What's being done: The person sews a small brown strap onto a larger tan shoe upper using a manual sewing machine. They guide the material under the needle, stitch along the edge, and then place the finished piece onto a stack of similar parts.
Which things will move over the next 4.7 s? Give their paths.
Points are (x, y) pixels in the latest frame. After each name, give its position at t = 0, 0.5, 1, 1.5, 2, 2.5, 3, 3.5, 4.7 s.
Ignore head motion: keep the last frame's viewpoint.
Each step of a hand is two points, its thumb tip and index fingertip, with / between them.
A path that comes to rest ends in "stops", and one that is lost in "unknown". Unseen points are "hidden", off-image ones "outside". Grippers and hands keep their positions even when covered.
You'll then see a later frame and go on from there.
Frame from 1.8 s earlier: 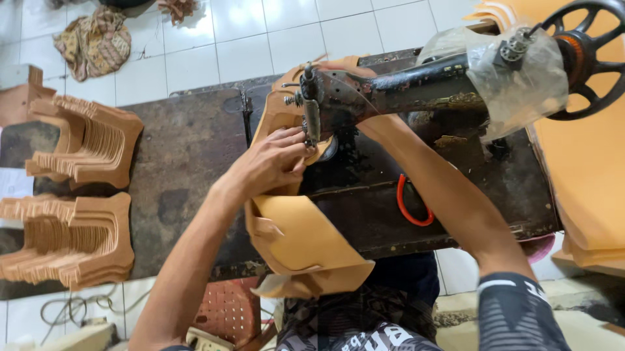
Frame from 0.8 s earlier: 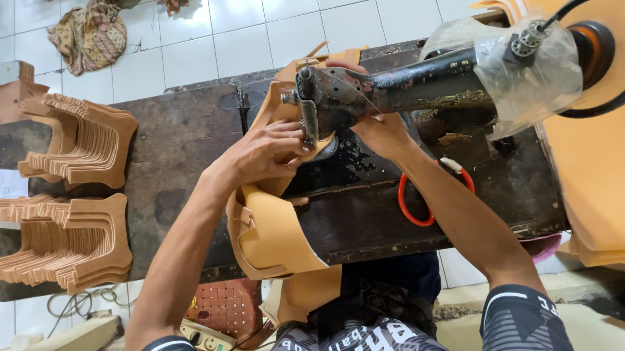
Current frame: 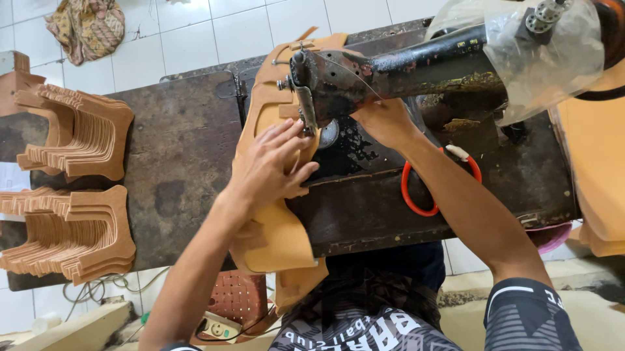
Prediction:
long tan leather sheet: (278, 200) (298, 215) (308, 200) (308, 219) (311, 215) (323, 200) (313, 194) (309, 183) (303, 187)
brown U-shaped leather piece: (296, 185) (319, 176) (323, 179) (325, 187) (325, 183) (318, 156) (321, 155) (318, 146) (313, 140)
left hand: (314, 165)/(307, 141) (315, 163)/(313, 142) (297, 161)/(308, 149) (307, 187)/(323, 168) (322, 187)/(321, 163) (325, 182)/(315, 152) (319, 168)/(313, 144) (311, 154)/(298, 128) (300, 145)/(304, 126)
right hand: (341, 109)/(342, 105) (313, 214)/(323, 201) (347, 271)/(348, 262) (345, 273)/(346, 263) (349, 252)/(355, 236) (334, 157)/(321, 140) (339, 155)/(324, 139) stops

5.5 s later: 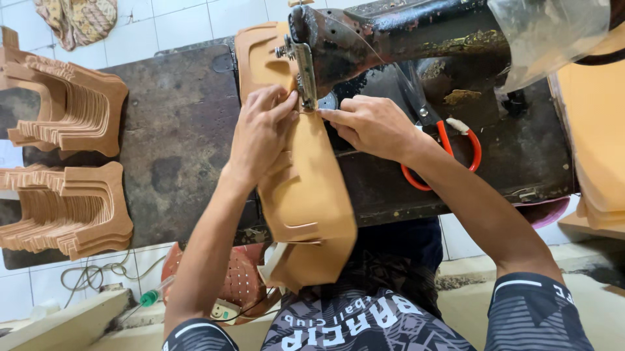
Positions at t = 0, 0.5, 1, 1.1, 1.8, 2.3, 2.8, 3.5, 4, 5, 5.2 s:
long tan leather sheet: (308, 166) (318, 162) (318, 159) (320, 158) (320, 160) (307, 158) (291, 164) (287, 162) (302, 169) (303, 163) (305, 163)
brown U-shaped leather piece: (295, 105) (290, 87) (287, 84) (288, 83) (289, 84) (299, 83) (293, 92) (292, 98) stops
brown U-shaped leather piece: hidden hidden hidden hidden hidden hidden hidden (156, 101) (318, 154) (321, 147) (322, 147)
black sewing machine handwheel: (615, 20) (615, 20) (615, 20) (615, 20) outside outside outside outside stops
left hand: (295, 115)/(296, 96) (301, 118)/(293, 105) (301, 114)/(293, 106) (302, 116)/(294, 107) (302, 114)/(295, 106) (294, 102)/(290, 71) (240, 111)/(222, 89) (164, 129)/(167, 131) (292, 144)/(290, 124) (295, 135)/(305, 120) (297, 134)/(306, 121)
right hand: (338, 129)/(323, 115) (337, 101)/(336, 96) (339, 75)/(342, 77) (338, 71)/(334, 63) (538, 6)/outside (624, 6)/(619, 12) (304, 27)/(284, 2) (322, 209)/(325, 190) (328, 200)/(336, 169) (332, 189)/(333, 164) (331, 189)/(332, 164)

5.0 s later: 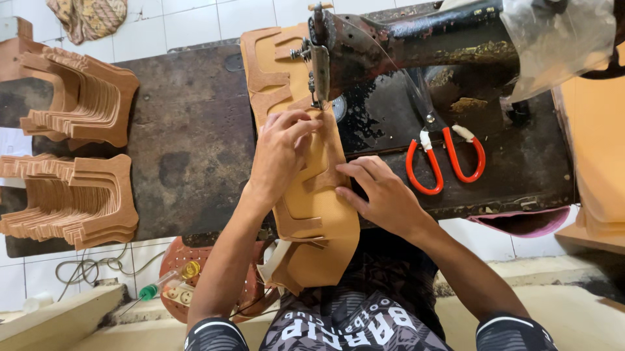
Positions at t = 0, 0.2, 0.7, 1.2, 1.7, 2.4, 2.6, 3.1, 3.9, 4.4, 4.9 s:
long tan leather sheet: (312, 166) (315, 166) (324, 178) (328, 170) (330, 172) (292, 164) (276, 159) (272, 152) (282, 158) (311, 169) (323, 176)
brown U-shaped leather piece: (331, 151) (331, 151) (335, 138) (334, 130) (336, 131) (312, 135) (302, 127) (301, 119) (307, 134) (325, 135) (330, 139)
black sewing machine handwheel: (615, 29) (615, 29) (615, 29) outside outside outside stops
left hand: (306, 138)/(316, 124) (307, 137)/(317, 125) (342, 137)/(327, 112) (339, 130)/(326, 106) (340, 129)/(328, 107) (314, 135)/(319, 107) (303, 125)/(304, 113) (307, 117)/(306, 106) (315, 129)/(314, 108) (330, 133)/(321, 106) (338, 146)/(328, 110)
right hand: (340, 192)/(341, 167) (339, 192)/(341, 168) (446, 115)/(451, 99) (624, 20)/(622, 3) unknown

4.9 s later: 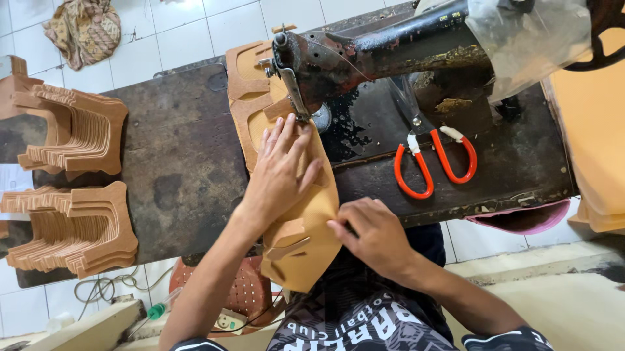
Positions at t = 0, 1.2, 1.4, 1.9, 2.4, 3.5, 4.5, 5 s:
long tan leather sheet: (308, 195) (316, 193) (321, 191) (323, 181) (319, 179) (304, 167) (299, 168) (310, 163)
brown U-shaped leather piece: (312, 156) (312, 153) (315, 150) (314, 139) (311, 142) (308, 127) (289, 117) (282, 97)
left hand: (321, 162)/(308, 127) (322, 167)/(311, 140) (323, 168)/(311, 140) (321, 160)/(310, 135) (313, 154)/(306, 129) (299, 134)/(294, 108) (290, 122)/(293, 108) (290, 126)/(286, 109)
right hand: (332, 225)/(344, 218) (352, 229)/(346, 220) (352, 233)/(348, 222) (330, 132)/(317, 120) (333, 136)/(315, 122) (334, 134)/(318, 123) (334, 105)/(338, 110) (329, 92)/(333, 96)

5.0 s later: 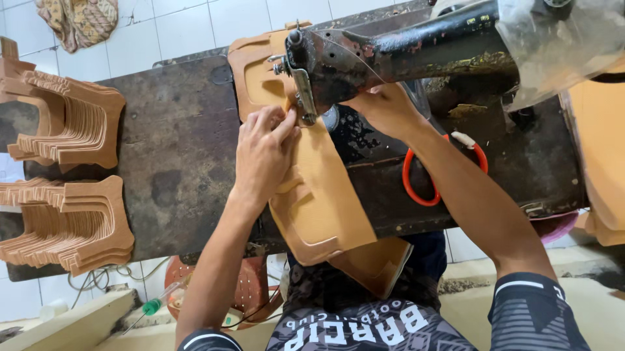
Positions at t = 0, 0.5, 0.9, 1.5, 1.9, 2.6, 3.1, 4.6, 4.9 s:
long tan leather sheet: (317, 171) (335, 173) (338, 174) (332, 170) (307, 174) (296, 180) (293, 178) (315, 197) (317, 193)
brown U-shaped leather piece: (290, 99) (292, 114) (293, 110) (293, 108) (293, 117) stops
brown U-shaped leather piece: hidden hidden hidden hidden hidden (77, 121) (323, 187) (322, 155) (324, 151)
black sewing machine handwheel: (617, 24) (617, 24) (617, 24) outside outside outside outside outside outside
left hand: (298, 132)/(294, 113) (308, 138)/(297, 136) (306, 141)/(297, 133) (303, 137)/(295, 128) (279, 142)/(264, 117) (77, 131)/(72, 135) (314, 191)/(306, 171) (335, 158)/(312, 136) (332, 154)/(315, 130)
right hand: (340, 95)/(343, 100) (339, 101)/(341, 106) (338, 97)/(346, 107) (602, 20)/outside (533, 58)/(542, 29) (336, 179)/(338, 168) (336, 234)/(346, 218) (369, 208)/(368, 175) (611, 4)/outside

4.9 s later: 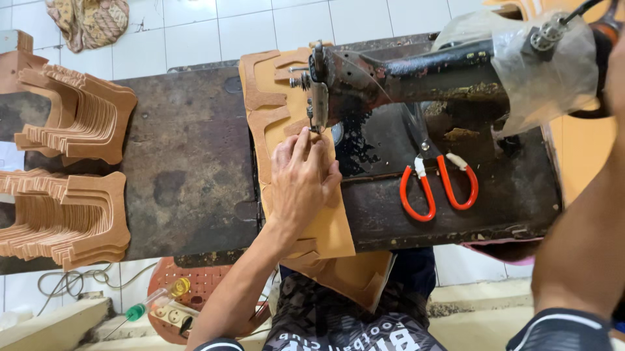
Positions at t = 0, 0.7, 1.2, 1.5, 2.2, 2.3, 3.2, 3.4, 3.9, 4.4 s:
long tan leather sheet: (317, 200) (322, 200) (274, 203) (264, 190) (264, 185) (264, 184) (292, 204) (298, 206) (306, 206) (307, 193)
brown U-shaped leather piece: (326, 161) (328, 160) (295, 169) (292, 160) (295, 156) (296, 155) (314, 166) (317, 167) (321, 172) (310, 182)
black sewing machine handwheel: (605, 54) (608, 60) (610, 68) stops
left hand: (333, 165)/(319, 141) (332, 163)/(321, 140) (300, 172)/(305, 148) (295, 157)/(306, 144) (296, 155)/(309, 144) (296, 156)/(307, 145) (326, 171)/(314, 144) (325, 171)/(316, 143) (327, 181)/(320, 143) (322, 208)/(327, 166)

